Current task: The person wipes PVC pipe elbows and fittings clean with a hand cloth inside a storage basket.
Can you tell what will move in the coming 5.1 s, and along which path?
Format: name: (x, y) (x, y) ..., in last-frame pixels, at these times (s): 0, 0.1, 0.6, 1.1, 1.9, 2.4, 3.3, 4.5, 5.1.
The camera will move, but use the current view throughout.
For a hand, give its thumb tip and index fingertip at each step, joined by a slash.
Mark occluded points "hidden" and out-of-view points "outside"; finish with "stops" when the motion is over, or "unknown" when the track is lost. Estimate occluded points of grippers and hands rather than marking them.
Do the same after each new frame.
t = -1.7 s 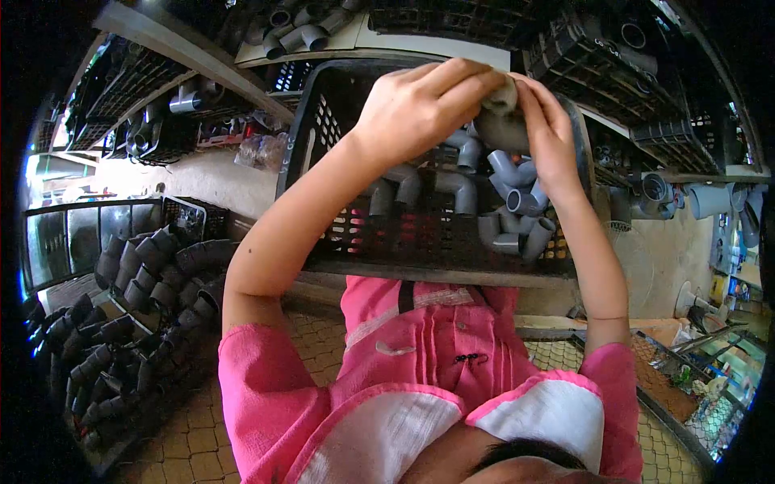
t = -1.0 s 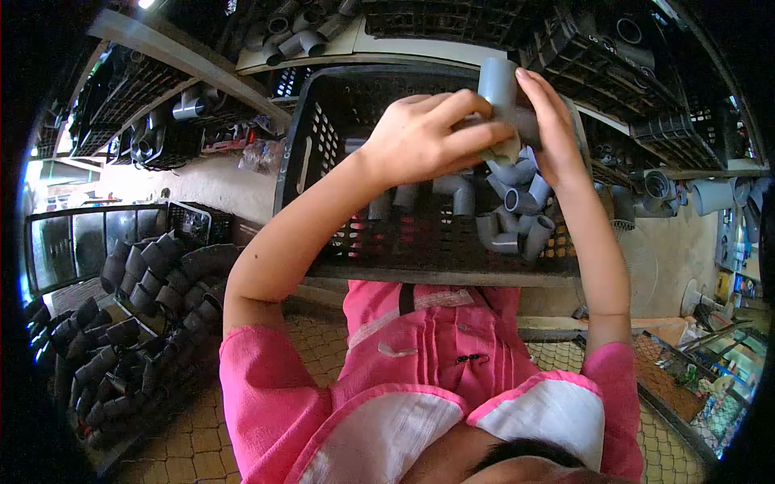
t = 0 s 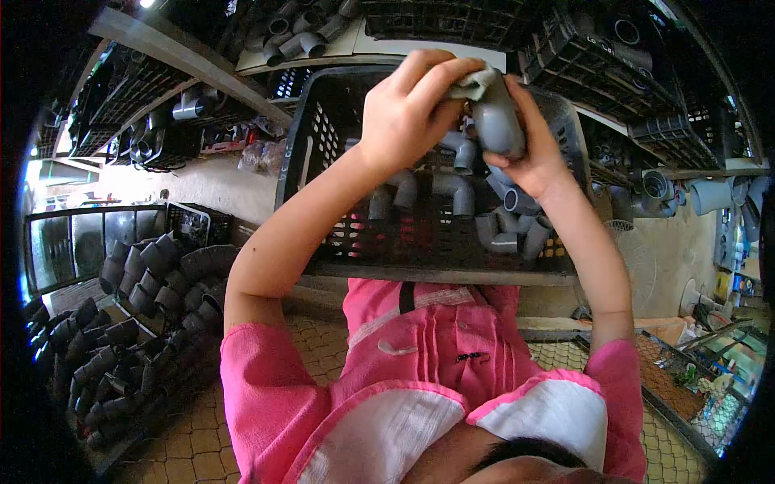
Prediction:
grey-green wiping cloth: (472, 86) (473, 91) (489, 106) (486, 94) (516, 132) (492, 95) (512, 127) (519, 150) (519, 155)
grey PVC pipe elbow: (498, 121) (496, 123) (492, 135) (495, 121) (513, 100) (493, 130) (516, 129) (509, 113) (517, 119)
left hand: (456, 102)/(478, 66) (455, 104)/(478, 68) (462, 116)/(494, 84) (468, 107)/(482, 77) (480, 136)/(515, 115) (472, 112)/(490, 85) (473, 126)/(512, 113) (489, 151)/(524, 137) (485, 152)/(526, 145)
right hand: (515, 82)/(490, 91) (507, 84)/(482, 91) (508, 88)/(469, 92) (525, 75)/(474, 82) (531, 79)/(485, 84) (521, 74)/(474, 92) (532, 69)/(494, 82) (527, 73)/(503, 86) (533, 69)/(497, 87)

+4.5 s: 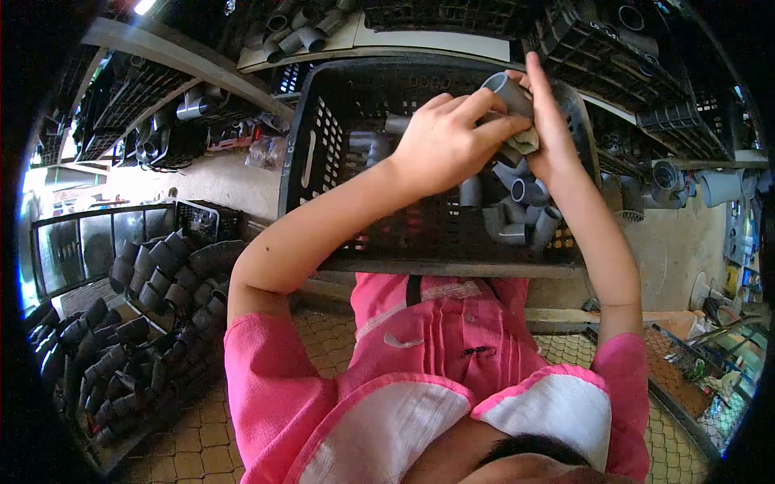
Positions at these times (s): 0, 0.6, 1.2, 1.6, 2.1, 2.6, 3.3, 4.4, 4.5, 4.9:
grey-green wiping cloth: (523, 139) (523, 145) (508, 127) (510, 134) (525, 169) (526, 191) (519, 131) (496, 119) (510, 132) (516, 131)
grey PVC pipe elbow: (512, 102) (520, 108) (517, 101) (533, 128) (546, 141) (552, 157) (536, 144) (536, 118) (542, 119) (536, 116)
left hand: (492, 141)/(527, 126) (487, 142)/(529, 134) (474, 129)/(522, 123) (480, 131)/(529, 128) (489, 167)/(536, 165) (492, 178)/(537, 182) (480, 133)/(520, 113) (495, 134)/(489, 105) (502, 150)/(505, 122) (497, 145)/(506, 124)
right hand: (529, 60)/(505, 74) (535, 55)/(498, 75) (534, 56)/(483, 67) (521, 67)/(479, 79) (536, 83)/(483, 90) (539, 104)/(477, 110) (532, 85)/(486, 93) (553, 80)/(527, 80) (558, 80)/(535, 79) (561, 77)/(526, 82)

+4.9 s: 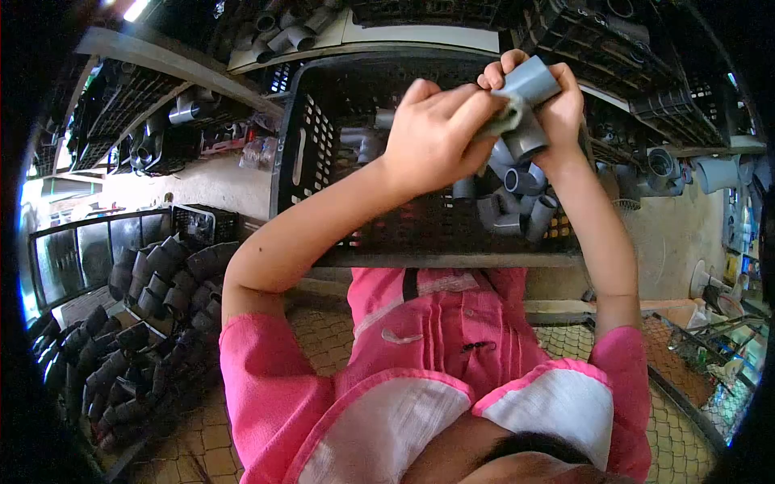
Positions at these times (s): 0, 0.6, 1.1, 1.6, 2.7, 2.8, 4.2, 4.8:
grey-green wiping cloth: (505, 117) (522, 146) (495, 117) (515, 125) (514, 97) (511, 106) (492, 97) (495, 96)
grey PVC pipe elbow: (526, 102) (513, 103) (498, 87) (509, 84) (506, 71) (493, 69) (494, 73) (486, 58)
left hand: (487, 133)/(495, 110) (492, 156)/(520, 131) (482, 134)/(482, 103) (491, 138)/(506, 108) (481, 109)/(509, 80) (484, 120)/(509, 90) (465, 106)/(492, 89) (467, 100)/(493, 86)
right hand: (549, 63)/(514, 69) (524, 65)/(494, 76) (546, 45)/(473, 56) (532, 39)/(481, 59) (539, 48)/(480, 60) (544, 53)/(484, 56) (536, 45)/(480, 42) (504, 67)/(483, 36)

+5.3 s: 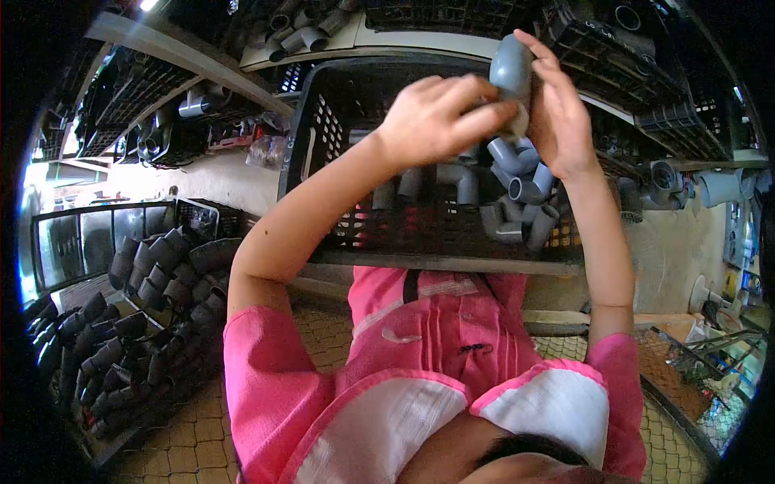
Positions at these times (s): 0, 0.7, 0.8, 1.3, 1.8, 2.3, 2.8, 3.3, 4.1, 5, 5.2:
grey-green wiping cloth: (516, 121) (511, 96) (503, 79) (515, 108) (490, 82) (436, 72) (487, 86) (490, 92) (506, 90) (449, 85) (452, 65)
grey PVC pipe elbow: (511, 73) (505, 60) (502, 105) (504, 65) (496, 39) (513, 72) (516, 99) (513, 95) (494, 92) (507, 93) (519, 80)
left hand: (478, 125)/(511, 112) (477, 100)/(504, 82) (475, 94)/(501, 72) (481, 119)/(514, 106) (468, 88)/(492, 63) (459, 64)/(462, 66) (472, 95)/(479, 81) (455, 99)/(487, 82) (483, 108)/(493, 85) (444, 68)/(456, 80) (449, 67)/(450, 56)
right hand: (542, 61)/(516, 34) (550, 60)/(490, 51) (542, 64)/(485, 54) (543, 63)/(501, 52) (557, 56)/(518, 33) (519, 64)/(518, 38) (541, 57)/(504, 49) (540, 53)/(500, 49) (512, 69)/(503, 59) (522, 56)/(496, 69) (544, 45)/(505, 59)

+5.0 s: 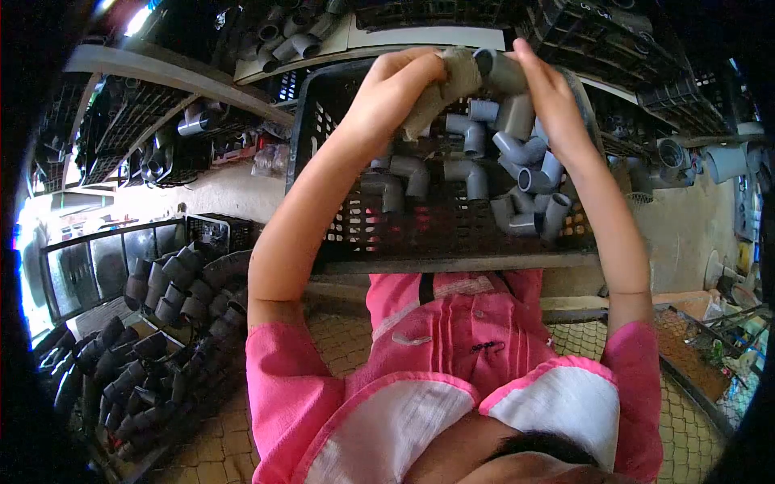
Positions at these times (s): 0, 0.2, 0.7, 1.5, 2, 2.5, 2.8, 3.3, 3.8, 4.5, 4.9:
grey-green wiping cloth: (448, 82) (449, 61) (481, 78) (452, 88) (437, 55) (467, 88) (455, 90) (416, 71) (213, 83) (242, 68) (236, 87)
grey PVC pipe elbow: (509, 85) (519, 71) (514, 53) (519, 45) (508, 49) (512, 52) (498, 59) (465, 61) (211, 64) (246, 56) hidden
left hand: (441, 66)/(454, 77) (446, 64)/(446, 52) (468, 93)/(477, 69) (449, 74)/(469, 63) (432, 45)/(432, 39) (465, 80)/(469, 66) (487, 104)/(451, 55) (436, 87)/(400, 78) (222, 69)/(204, 94) (248, 57)/(229, 80) (238, 78)/(226, 90)
right hand: (520, 46)/(494, 61) (542, 32)/(503, 49) (514, 56)/(518, 32) (518, 55)/(528, 16) (518, 50)/(513, 31) (512, 52)/(517, 29) (500, 62)/(506, 37) (485, 69)/(489, 49) (491, 70)/(482, 64) (481, 90)/(469, 96) (464, 130)/(461, 126)

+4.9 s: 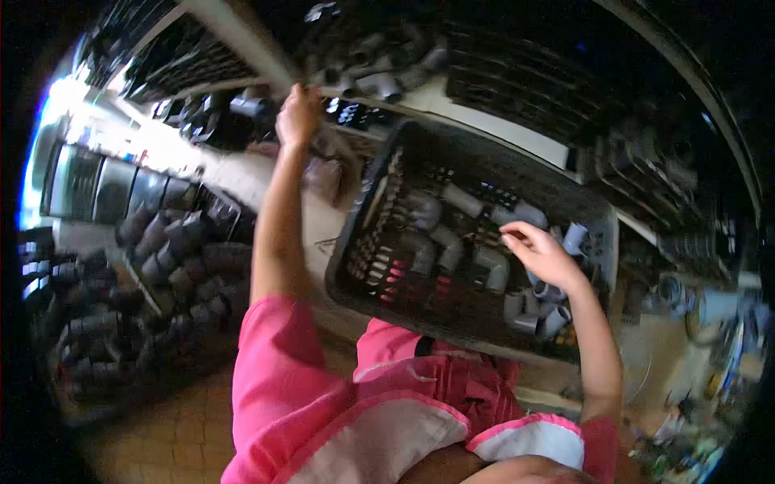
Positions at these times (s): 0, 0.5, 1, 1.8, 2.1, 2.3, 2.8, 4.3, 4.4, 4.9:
grey-green wiping cloth: (310, 97) (517, 174) (534, 184) (543, 196) (545, 204) (537, 208) (544, 211) (549, 225) (557, 250) (564, 242)
dusty grey PVC pipe elbow: (495, 264) (476, 258) (529, 225) (535, 232) (540, 244) (560, 224) (548, 235) (576, 212) (572, 204) (574, 203)
left hand: (316, 89)/(299, 94) (483, 190)/(512, 163) (525, 194)/(538, 165) (510, 212)/(552, 196) (515, 227)/(557, 224) (511, 230)/(553, 226) (519, 222)/(552, 214) (522, 239)/(553, 224) (523, 259)/(561, 249) (529, 249)/(570, 238)
right hand: (505, 239)/(502, 231) (479, 282)/(477, 247) (535, 227)/(534, 198) (563, 211)/(526, 214) (571, 210)/(536, 215) (588, 204)/(550, 206) (563, 213)/(535, 209) (600, 199)/(561, 196) (597, 199)/(556, 193) (592, 202)/(551, 197)

